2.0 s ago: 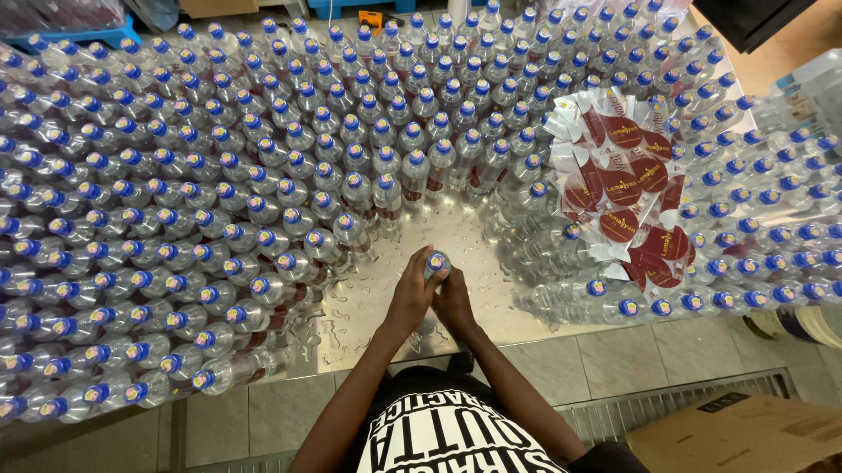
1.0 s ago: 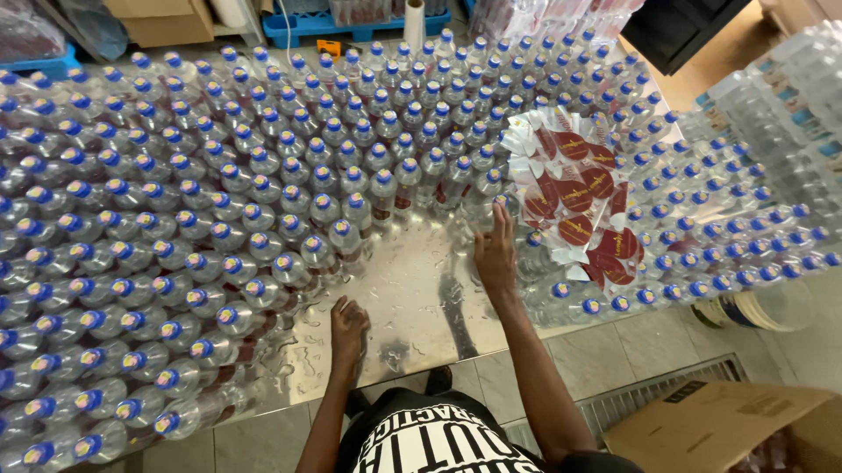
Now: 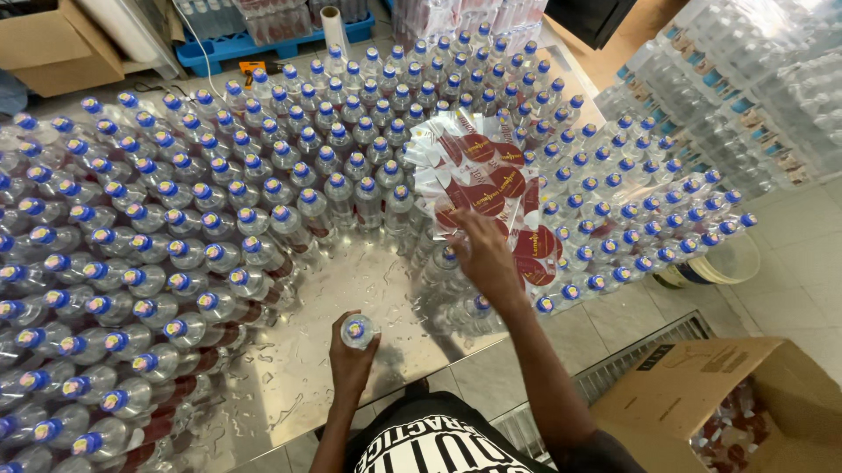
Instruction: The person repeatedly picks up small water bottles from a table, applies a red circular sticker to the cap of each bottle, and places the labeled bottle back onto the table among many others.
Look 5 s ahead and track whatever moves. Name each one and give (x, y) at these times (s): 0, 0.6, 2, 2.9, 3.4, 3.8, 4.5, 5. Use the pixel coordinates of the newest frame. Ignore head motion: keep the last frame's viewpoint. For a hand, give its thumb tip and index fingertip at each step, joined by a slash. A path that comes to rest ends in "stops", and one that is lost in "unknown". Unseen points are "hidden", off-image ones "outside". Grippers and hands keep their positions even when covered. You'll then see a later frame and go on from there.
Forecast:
clear water bottle with blue cap: (357, 334) hidden (339, 353) (348, 340) (351, 341) (271, 400) outside hidden
red and white label sleeve: (460, 221) (375, 278) (348, 344) (354, 345) hidden hidden hidden hidden
left hand: (380, 337)/(359, 314) (344, 332)/(344, 301) (317, 341)/(322, 327) (351, 346)/(333, 317) (362, 346)/(349, 322) (243, 443)/(235, 423) outside (362, 382)/(347, 367)
right hand: (450, 242)/(453, 214) (403, 301)/(379, 294) (370, 355)/(348, 334) (338, 351)/(353, 325) (341, 356)/(354, 343) (280, 419)/(278, 409) outside/(193, 454) (462, 328)/(486, 299)

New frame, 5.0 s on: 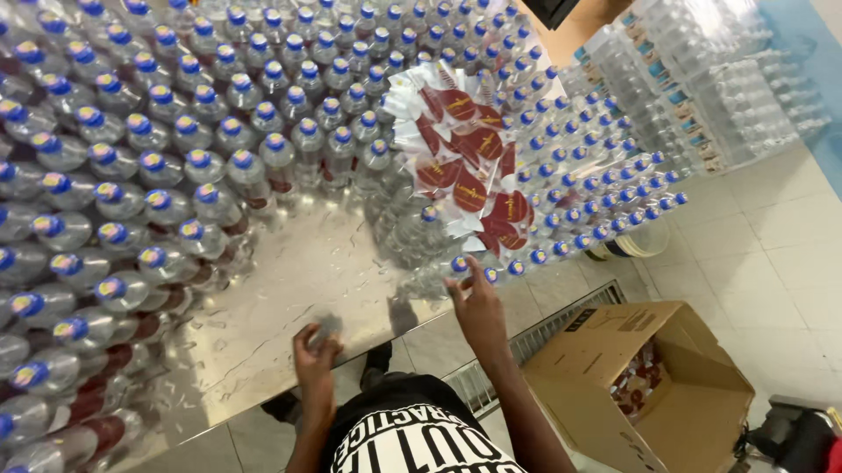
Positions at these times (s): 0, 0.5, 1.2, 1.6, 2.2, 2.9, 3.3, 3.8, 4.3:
clear water bottle with blue cap: (441, 275) (406, 293) (359, 294) stops
red and white label sleeve: hidden hidden (495, 203) (466, 233) (321, 344) (364, 316) (386, 322) (384, 310) (388, 313)
left hand: (336, 340)/(318, 325) (417, 290)/(410, 274) (364, 305)/(329, 276) (324, 314)/(330, 298) (327, 331)/(315, 316) (328, 313)/(335, 308) (360, 303)/(363, 293) (372, 305)/(365, 297) (354, 299)/(350, 291)
right hand: (445, 283)/(467, 256) (413, 295)/(420, 286) (477, 196)/(505, 172) (479, 230)/(473, 217) (362, 331)/(360, 310) (383, 317)/(378, 309) (397, 300)/(395, 296) (398, 295)/(395, 290) (406, 291)/(407, 291)

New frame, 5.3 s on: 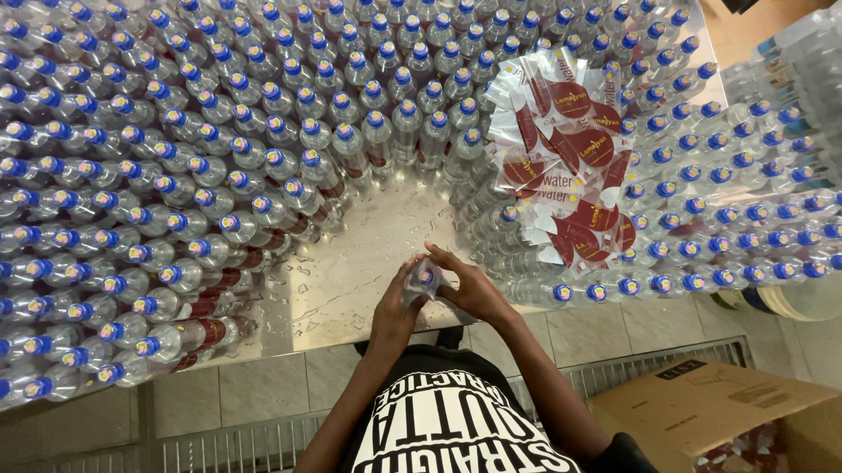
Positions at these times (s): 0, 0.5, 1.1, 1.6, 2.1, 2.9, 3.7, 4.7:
clear water bottle with blue cap: (422, 280) (426, 278) (422, 279) (420, 279) (404, 263) (357, 175) stops
red and white label sleeve: (421, 282) (428, 283) (421, 290) hidden hidden (361, 196) stops
left hand: (428, 292)/(413, 257) (416, 290)/(412, 260) (436, 308)/(403, 256) (434, 286)/(426, 257) (408, 264)/(402, 239) (362, 298)/(358, 275) (452, 231)/(451, 218) (540, 133)/(513, 128)
right hand: (437, 292)/(427, 242) (429, 293)/(426, 252) (419, 300)/(422, 262) (412, 293)/(417, 262) (394, 276)/(397, 248) (417, 221)/(416, 205) (565, 210)/(571, 202) (616, 186)/(650, 169)

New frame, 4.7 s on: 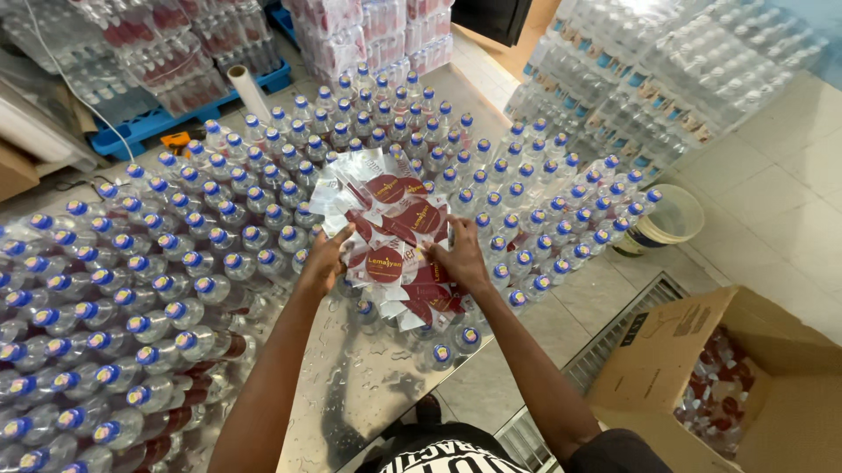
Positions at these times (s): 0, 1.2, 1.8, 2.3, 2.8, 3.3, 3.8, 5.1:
clear water bottle with blue cap: (435, 357) (435, 357) (435, 357) (435, 357) (436, 362) (327, 402) (319, 408) (319, 408)
red and white label sleeve: hidden (462, 294) (464, 298) (407, 373) (297, 460) (308, 468) (320, 465) (323, 425)
pile of red and white labels: (385, 236) (412, 153) stops
left hand: (349, 228)/(334, 230) (411, 179)/(393, 179) (480, 334)/(453, 294) (375, 390)/(370, 385) outside outside/(271, 472) (333, 449)/(310, 461) (276, 433)/(280, 416)
right hand: (422, 245)/(445, 217) (439, 138)/(415, 116) (478, 212)/(453, 196) (463, 359)/(460, 344) (411, 388)/(435, 354) (316, 445)/(323, 390) outside/(319, 439) (338, 426)/(312, 418)

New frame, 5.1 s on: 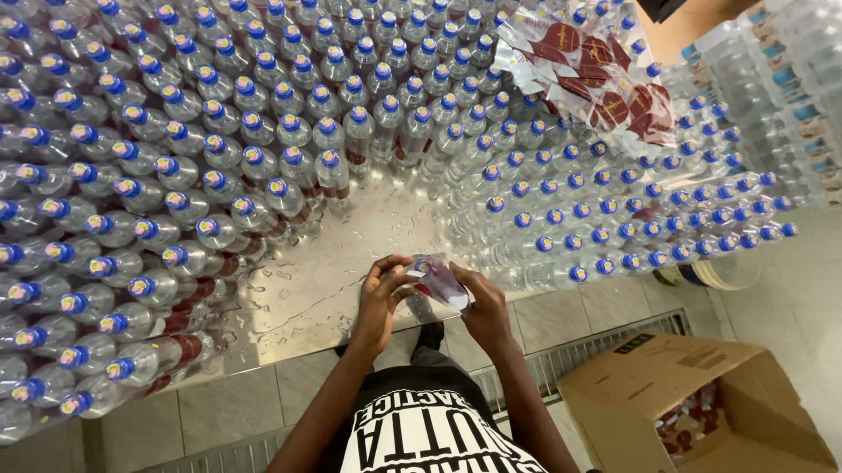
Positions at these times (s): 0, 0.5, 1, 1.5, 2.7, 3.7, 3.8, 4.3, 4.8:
clear water bottle with blue cap: (420, 268) (420, 268) (415, 268) (419, 271) (415, 274) (361, 167) stops
red and white label sleeve: (439, 281) (432, 273) (405, 269) (422, 268) hidden (362, 184) stops
red and white label sleeve: hidden hidden hidden hidden hidden hidden hidden (569, 50) (427, 213)
left hand: (398, 269)/(401, 258) (399, 274)/(401, 268) (402, 276)/(402, 273) (406, 292)/(411, 261) (437, 277)/(423, 250) (351, 308)/(325, 287) (341, 321)/(328, 304) (409, 287)/(400, 269) (438, 262)/(415, 228)
right hand: (461, 286)/(448, 268) (470, 271)/(453, 256) (444, 281)/(433, 255) (426, 286)/(433, 252) (419, 289)/(419, 260) (397, 189)/(396, 174) (466, 134)/(463, 132) (568, 58)/(557, 43) (453, 239)/(423, 219)

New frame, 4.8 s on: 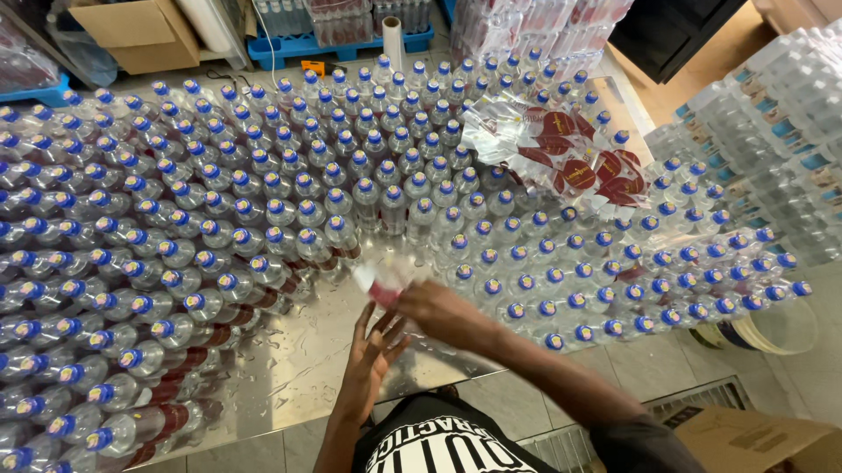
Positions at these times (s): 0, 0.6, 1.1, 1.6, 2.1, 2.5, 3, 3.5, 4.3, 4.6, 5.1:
clear water bottle with blue cap: (451, 252) (443, 280) (378, 329) (380, 328) (380, 328) (382, 329) (387, 327) (387, 325) (353, 230) (376, 226) (376, 226)
clear water bottle with blue cap: hidden hidden hidden hidden hidden hidden hidden hidden (420, 220) (422, 216) (396, 336)
red and white label sleeve: (380, 285) (337, 362) (305, 365) (338, 355) (351, 353) (365, 327) (378, 335) (367, 298) (350, 247) (377, 243) (377, 243)
left hand: (379, 335)/(373, 299) (351, 346)/(348, 340) (343, 345)/(322, 334) (346, 369)/(354, 323) (365, 328)/(367, 317) (369, 346)/(375, 319) (378, 336)/(373, 311) (399, 329)/(392, 306) (361, 346)/(343, 317) (363, 359)/(353, 333) (416, 343)/(393, 312)
right hand: (408, 310)/(375, 291) (437, 286)/(451, 284) (375, 338)/(380, 310) (386, 349)/(387, 324) (403, 339)/(389, 322) (381, 357)/(389, 301) (384, 345)/(394, 310) (386, 342)/(394, 316) (367, 263)/(374, 242) (409, 215)/(422, 210) (408, 347)/(408, 337)

